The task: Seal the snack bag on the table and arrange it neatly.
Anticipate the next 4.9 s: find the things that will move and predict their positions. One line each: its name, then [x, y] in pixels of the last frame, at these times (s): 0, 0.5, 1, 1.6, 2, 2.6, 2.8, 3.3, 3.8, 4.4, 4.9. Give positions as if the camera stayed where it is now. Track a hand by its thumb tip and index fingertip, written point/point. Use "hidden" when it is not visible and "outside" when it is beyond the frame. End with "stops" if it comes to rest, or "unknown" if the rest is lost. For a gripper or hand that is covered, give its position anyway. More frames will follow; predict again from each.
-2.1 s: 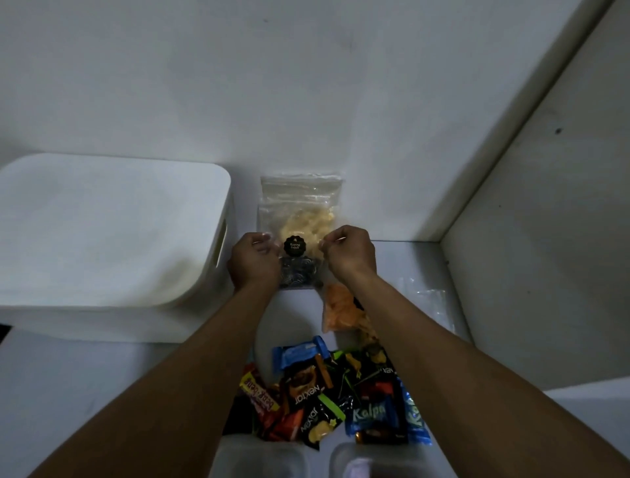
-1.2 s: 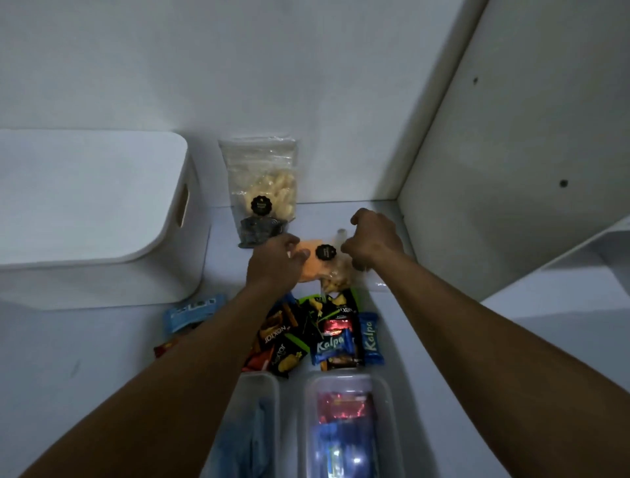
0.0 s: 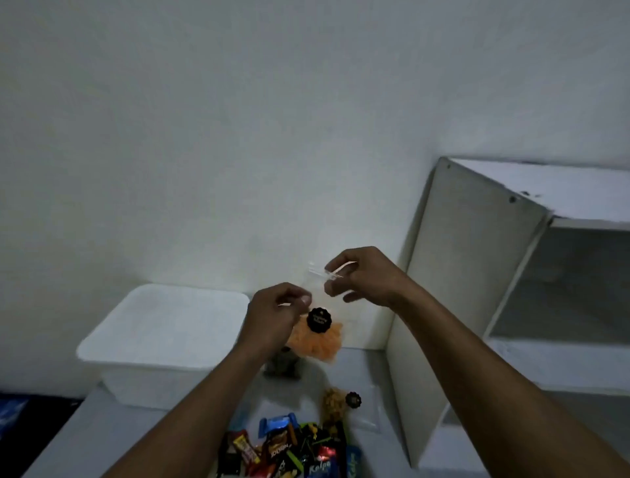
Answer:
clear bag of orange snacks: [317, 327] [296, 269] [292, 253] [286, 242] [290, 235] [280, 246] [268, 235] [272, 227] [263, 233] [267, 242] [327, 297]
left hand: [305, 302]/[311, 301] [284, 211]/[289, 213] [283, 171]/[291, 179] [285, 161]/[292, 168] [280, 150]/[289, 161] [293, 150]/[300, 162] [288, 147]/[296, 156] [287, 137]/[294, 153] [266, 141]/[279, 160] [258, 154]/[275, 172] [310, 291]/[316, 285]
right hand: [328, 289]/[328, 276] [322, 210]/[326, 214] [315, 175]/[316, 182] [316, 164]/[314, 173] [308, 165]/[305, 175] [321, 170]/[322, 181] [317, 167]/[320, 174] [318, 162]/[321, 170] [307, 173]/[307, 176] [303, 230]/[303, 223] [353, 288]/[350, 285]

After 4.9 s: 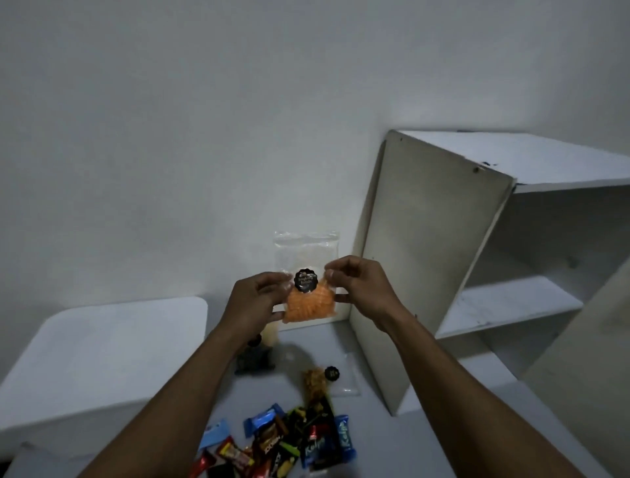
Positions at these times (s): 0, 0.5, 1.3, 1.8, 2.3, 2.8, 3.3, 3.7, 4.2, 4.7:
clear bag of orange snacks: [308, 289] [310, 321] [302, 326] stops
clear bag of golden-brown nuggets: [326, 377] [326, 377] [326, 377] [328, 376] [316, 349] [292, 307] [315, 239] [301, 221] [295, 216] [318, 222]
left hand: [289, 286]/[293, 279] [299, 318]/[296, 313] [309, 349]/[294, 335] [317, 372]/[307, 361] [304, 354]/[309, 341] [276, 260]/[280, 260] [273, 164]/[284, 168] [264, 126]/[275, 134] [269, 116]/[276, 127] [283, 110]/[292, 121]
right hand: [332, 275]/[328, 273] [322, 311]/[320, 308] [326, 347]/[329, 330] [341, 380]/[350, 346] [326, 340]/[325, 316] [307, 273]/[310, 254] [313, 162]/[312, 160] [304, 129]/[300, 136] [325, 122]/[320, 138] [338, 122]/[334, 136]

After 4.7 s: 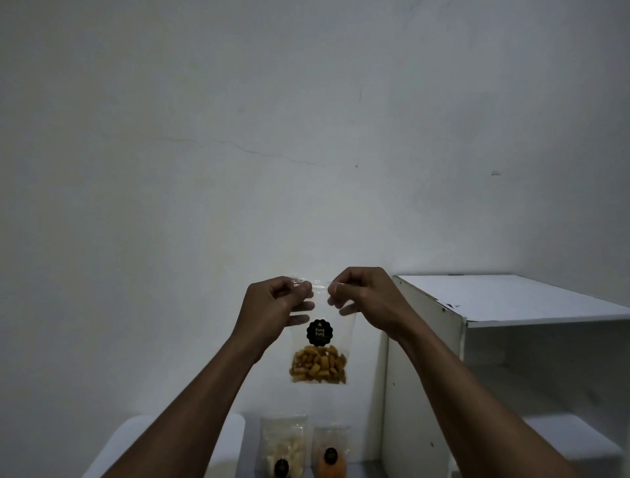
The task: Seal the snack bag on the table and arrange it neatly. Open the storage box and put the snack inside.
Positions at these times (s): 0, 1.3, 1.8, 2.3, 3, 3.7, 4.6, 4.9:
clear bag of golden-brown nuggets: [319, 342] [300, 360] [307, 360] [344, 420] outside [336, 476] outside outside
left hand: [306, 286]/[311, 290] [294, 290]/[302, 303] [306, 316]/[312, 318] [323, 403]/[329, 399] outside/[323, 471] outside/[321, 471] [214, 418]/[203, 404] [151, 432]/[146, 418]
right hand: [334, 290]/[332, 296] [328, 305]/[327, 312] [343, 320]/[343, 314] [361, 398]/[360, 394] [347, 471]/[348, 463] [349, 473]/[350, 457] [258, 408]/[272, 391] [210, 425]/[230, 412]

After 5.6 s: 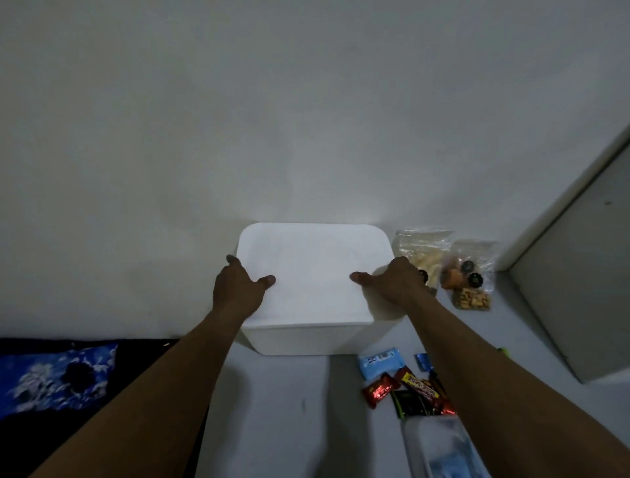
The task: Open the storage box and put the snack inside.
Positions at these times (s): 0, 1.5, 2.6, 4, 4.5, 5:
white storage box lid: [314, 273] [314, 263] outside [298, 414] stops
left hand: [273, 274]/[224, 255] [262, 271]/[227, 234] outside/[213, 446] [472, 345]/[461, 298] [478, 273]/[464, 255] [423, 265]/[404, 242]
right hand: [352, 273]/[390, 275] [375, 266]/[409, 244] outside/[389, 464] [516, 362]/[521, 329] [516, 267]/[522, 246] [492, 269]/[499, 251]

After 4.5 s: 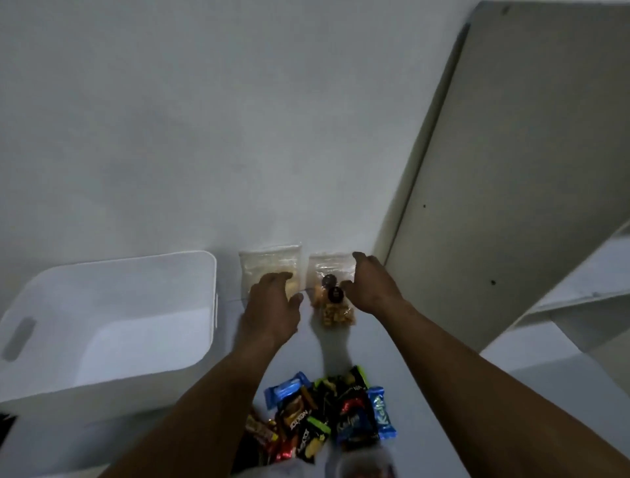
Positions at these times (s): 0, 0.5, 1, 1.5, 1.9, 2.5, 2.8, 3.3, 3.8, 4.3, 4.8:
clear bag of dark snacks: [279, 313] [279, 313] [287, 310] [288, 303] [261, 262] [82, 263] [59, 288] [97, 322] [119, 326] [129, 339] [183, 335]
clear bag of golden-brown nuggets: [337, 303] [337, 303] [332, 306] [339, 291] [334, 252] [206, 242] [152, 275] [175, 309] [185, 313] [193, 301] [193, 301]
left hand: [300, 293]/[291, 274] [270, 287]/[245, 264] [279, 276]/[271, 277] [295, 269]/[290, 266] [254, 202]/[255, 201] [37, 188]/[57, 182] [22, 227]/[30, 226] [69, 280]/[74, 276] [92, 294]/[98, 290] [111, 299]/[115, 295] [168, 302]/[172, 297]
right hand: [342, 281]/[354, 257] [346, 282]/[352, 262] [343, 278]/[341, 277] [345, 265]/[344, 271] [339, 206]/[336, 212] [212, 181]/[200, 185] [159, 226]/[151, 230] [174, 277]/[171, 277] [194, 277]/[190, 274] [199, 262]/[195, 256] [215, 281]/[214, 259]

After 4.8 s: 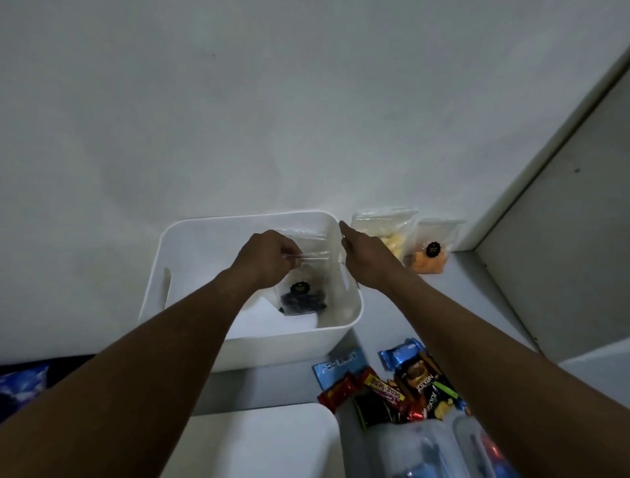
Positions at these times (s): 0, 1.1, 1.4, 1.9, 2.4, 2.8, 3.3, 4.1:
clear bag of dark snacks: [301, 295] [302, 286] [304, 281] stops
clear bag of orange snacks: [431, 251] [431, 251] [431, 251] [431, 251] [431, 252] [436, 255] [485, 215] [323, 239]
clear bag of pale yellow sticks: [387, 238] [387, 238] [387, 238] [387, 238] [394, 253] [396, 254] [416, 206] [239, 247]
left hand: [300, 261]/[301, 257] [299, 241]/[300, 230] [324, 224]/[324, 215] [404, 228]/[402, 202] [400, 228]/[395, 219] [402, 229]/[403, 229] [430, 158]/[433, 155] [234, 196]/[239, 194]
right hand: [348, 242]/[341, 220] [346, 240]/[339, 219] [367, 235]/[364, 219] [455, 241]/[446, 218] [452, 242]/[445, 222] [463, 232]/[453, 226] [522, 174]/[499, 176] [344, 191]/[337, 194]

